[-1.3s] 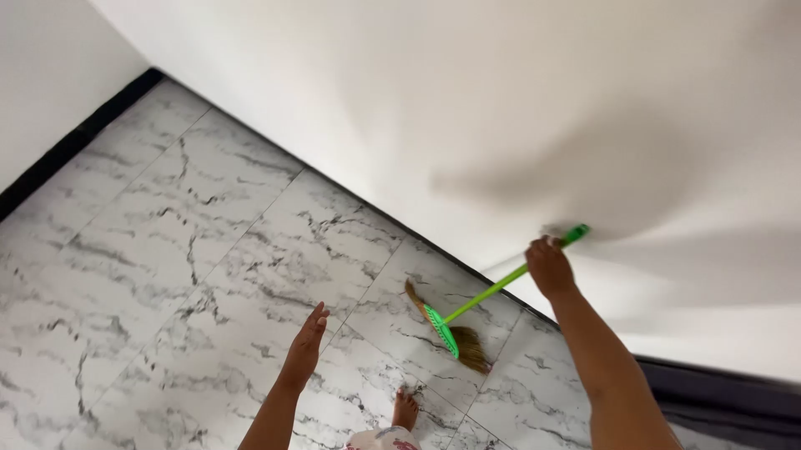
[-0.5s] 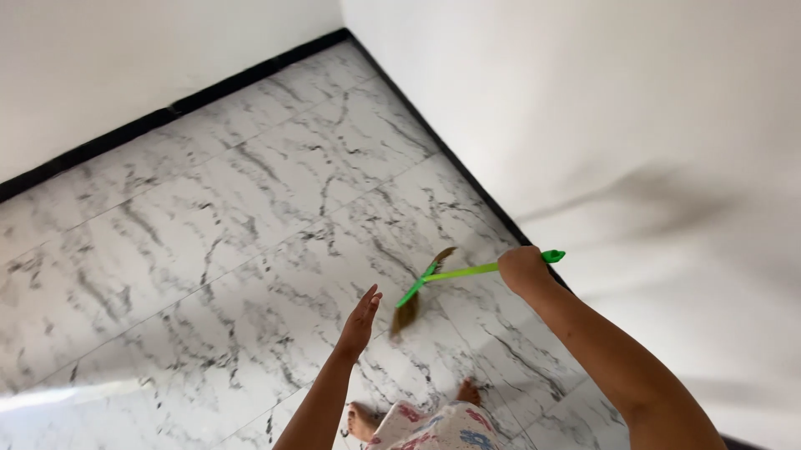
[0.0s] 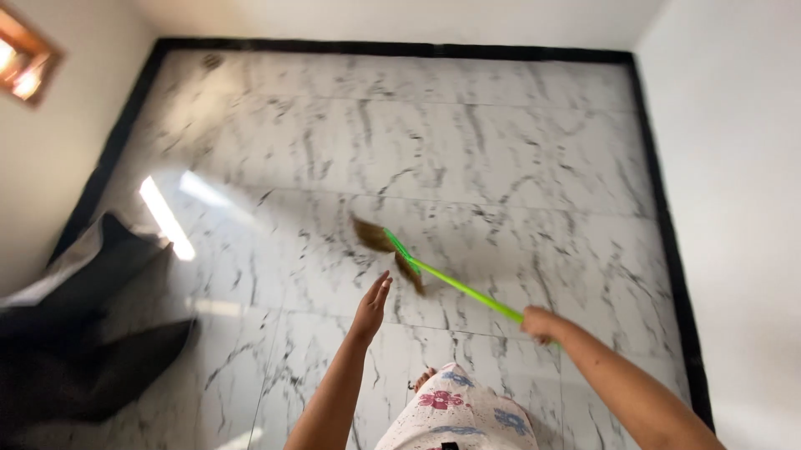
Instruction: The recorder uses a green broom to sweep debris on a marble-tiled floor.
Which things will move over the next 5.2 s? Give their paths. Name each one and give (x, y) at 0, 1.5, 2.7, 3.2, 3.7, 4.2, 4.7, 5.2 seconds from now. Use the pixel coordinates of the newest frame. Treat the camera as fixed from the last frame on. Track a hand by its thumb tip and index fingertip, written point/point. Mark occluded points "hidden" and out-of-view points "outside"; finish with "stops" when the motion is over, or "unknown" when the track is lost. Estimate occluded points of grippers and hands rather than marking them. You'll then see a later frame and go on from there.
green broom with brown bristles: (444, 278) (340, 180) (258, 155) (218, 133) (321, 92) (167, 95) (181, 47) (237, 29)
left hand: (386, 282)/(388, 271) (207, 242)/(218, 239) (113, 192)/(131, 192) (129, 126)/(142, 127) (131, 71)/(143, 71) (93, 76)/(108, 80) (96, 69)/(110, 75) (105, 20)/(121, 25)
right hand: (519, 328)/(524, 331) (360, 202)/(363, 206) (268, 190)/(277, 181) (240, 140)/(242, 143) (308, 115)/(316, 115) (178, 114)/(184, 110) (198, 52)/(205, 55) (223, 54)/(220, 58)

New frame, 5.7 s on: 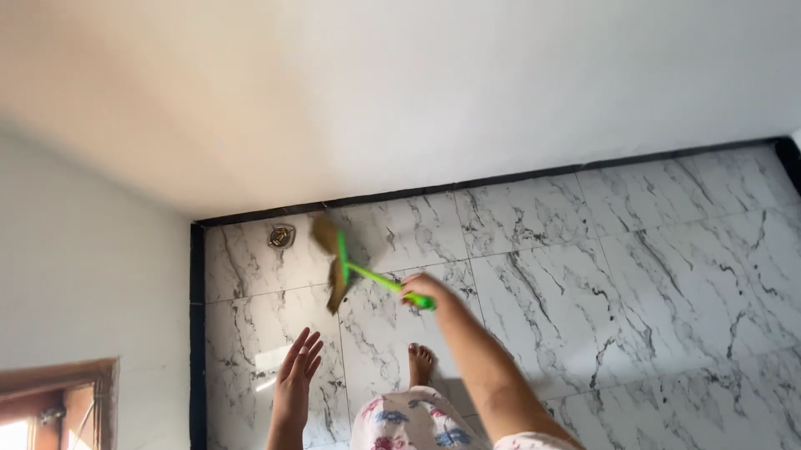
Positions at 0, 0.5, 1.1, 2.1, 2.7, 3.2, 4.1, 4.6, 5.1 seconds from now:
green broom with brown bristles: (369, 275) (500, 236) (515, 277) (603, 301) (582, 232) (676, 407) (644, 243) (753, 307) (677, 186)
left hand: (301, 349)/(309, 331) (359, 266)/(365, 252) (416, 199)/(426, 196) (527, 193)/(532, 192) (607, 216)/(610, 218) (613, 216)/(615, 220) (623, 132)/(625, 140) (671, 140)/(669, 149) (676, 133)/(666, 139)
right hand: (400, 294)/(396, 290) (498, 273)/(503, 272) (535, 307)/(538, 313) (620, 340)/(612, 342) (574, 277)/(574, 274) (670, 441)/(669, 445) (653, 283)/(643, 283) (703, 291)/(712, 313) (665, 210)/(663, 213)

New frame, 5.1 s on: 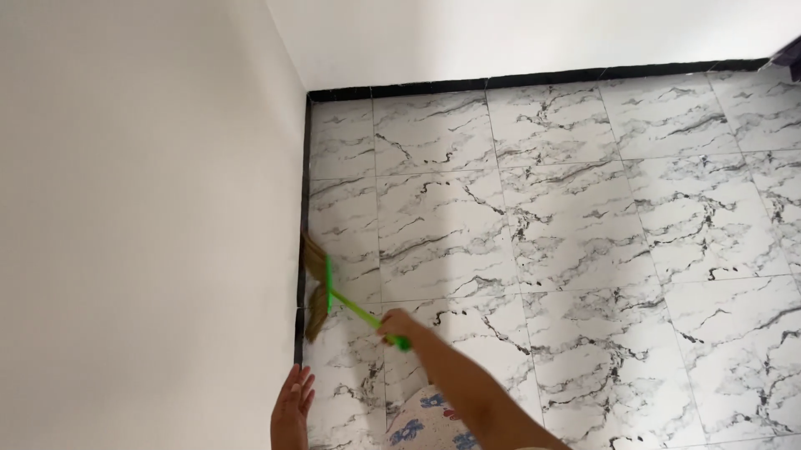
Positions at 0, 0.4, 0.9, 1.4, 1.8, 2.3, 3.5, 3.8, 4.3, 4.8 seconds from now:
green broom with brown bristles: (350, 306) (520, 242) (368, 223) (441, 182) (393, 145) (398, 142) (415, 77) (430, 57) (363, 61) (486, 39)
left hand: (293, 380)/(297, 365) (336, 294)/(340, 283) (334, 244)/(338, 233) (287, 172)/(293, 168) (281, 150)/(289, 147) (291, 112)/(294, 114) (290, 8)/(297, 12) outside outside outside
right hand: (376, 331)/(377, 324) (542, 271)/(544, 270) (386, 264)/(391, 253) (472, 198)/(473, 201) (387, 176)/(398, 173) (430, 150)/(430, 152) (440, 89)/(441, 92) (412, 87)/(420, 90) (382, 80)/(384, 83) (490, 65)/(494, 73)

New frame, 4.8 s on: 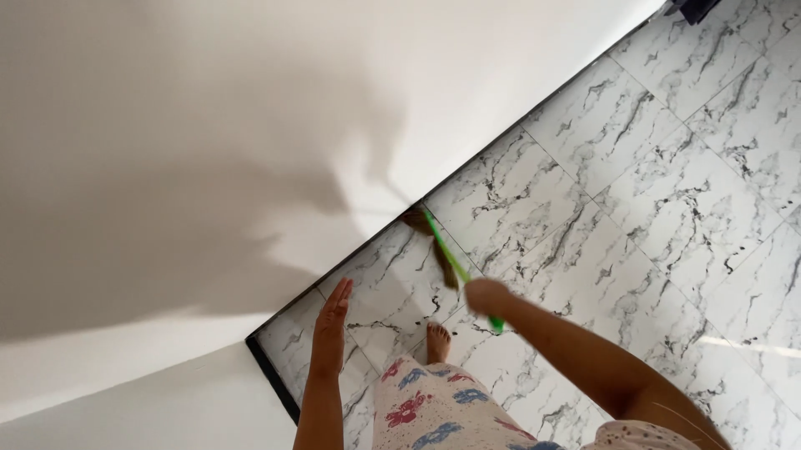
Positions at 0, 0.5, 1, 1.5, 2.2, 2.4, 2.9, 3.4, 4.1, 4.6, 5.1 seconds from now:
green broom with brown bristles: (453, 260) (393, 334) (491, 231) (415, 307) (478, 265) (443, 294) (549, 197) (485, 253) (611, 215) (540, 279) (681, 255)
left hand: (336, 306)/(336, 286) (341, 298)/(342, 280) (354, 277)/(354, 261) (373, 255)/(375, 240) (389, 246)/(392, 232) (400, 233)/(403, 219) (428, 164)/(434, 158) (489, 110)/(497, 109) (517, 135)/(523, 133) (526, 161)/(529, 163) (629, 195)/(632, 195)
right hand: (485, 304)/(491, 303) (440, 354)/(434, 343) (510, 263)/(514, 260) (459, 326)/(454, 320) (513, 317)/(508, 305) (488, 337)/(480, 323) (527, 244)/(535, 240) (499, 300)/(509, 285) (592, 271)/(582, 272) (537, 271)/(536, 273) (637, 308)/(634, 311)

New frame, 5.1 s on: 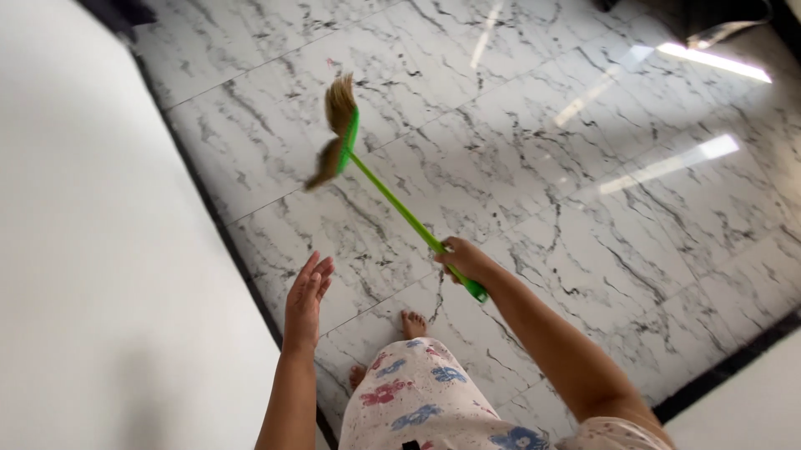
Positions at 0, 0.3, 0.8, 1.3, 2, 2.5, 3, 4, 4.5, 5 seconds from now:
green broom with brown bristles: (390, 199) (520, 258) (494, 256) (474, 126) (500, 171) (590, 102) (567, 172) (645, 168) outside (759, 49)
left hand: (316, 274)/(318, 254) (377, 234)/(380, 217) (361, 196)/(367, 184) (378, 124)/(386, 116) (420, 110)/(423, 109) (440, 103)/(439, 105) (435, 109)/(435, 109) (522, 15)/(522, 20) outside outside
right hand: (433, 259)/(436, 253) (536, 321)/(542, 323) (451, 270)/(457, 273) (485, 194)/(492, 189) (446, 178)/(453, 177) (596, 167)/(594, 170) (529, 186)/(531, 191) (601, 165)/(602, 168) (580, 23)/(581, 24) (740, 72)/(739, 81)

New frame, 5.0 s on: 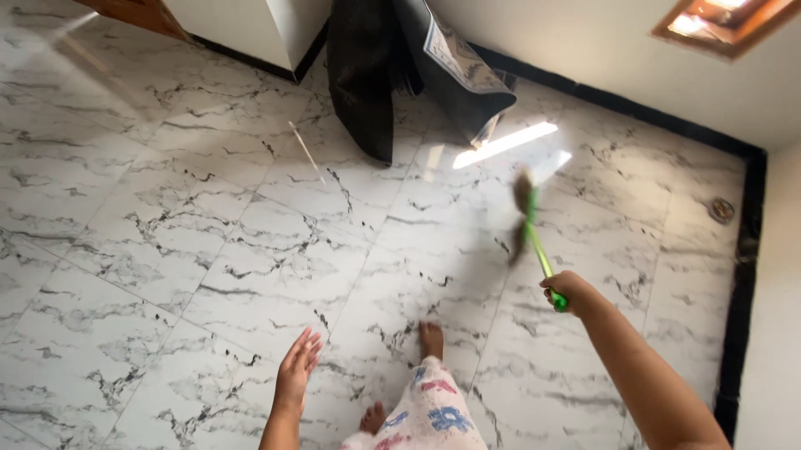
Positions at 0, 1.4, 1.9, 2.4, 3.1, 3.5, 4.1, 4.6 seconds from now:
green broom with brown bristles: (537, 246) (433, 194) (181, 195) (329, 119) (211, 99) (308, 106) (105, 126) (219, 36)
left hand: (305, 342)/(310, 328) (253, 274)/(256, 265) (191, 278)/(195, 272) (187, 237)/(192, 234) (184, 179)/(186, 179) (154, 177)/(157, 176) (84, 159)/(89, 160) (78, 141)/(86, 145)
right hand: (539, 282)/(544, 287) (406, 219)/(412, 220) (250, 209)/(250, 210) (336, 162)/(344, 163) (284, 107)/(285, 108) (318, 146)/(321, 144) (171, 131)/(173, 134) (239, 67)/(246, 64)

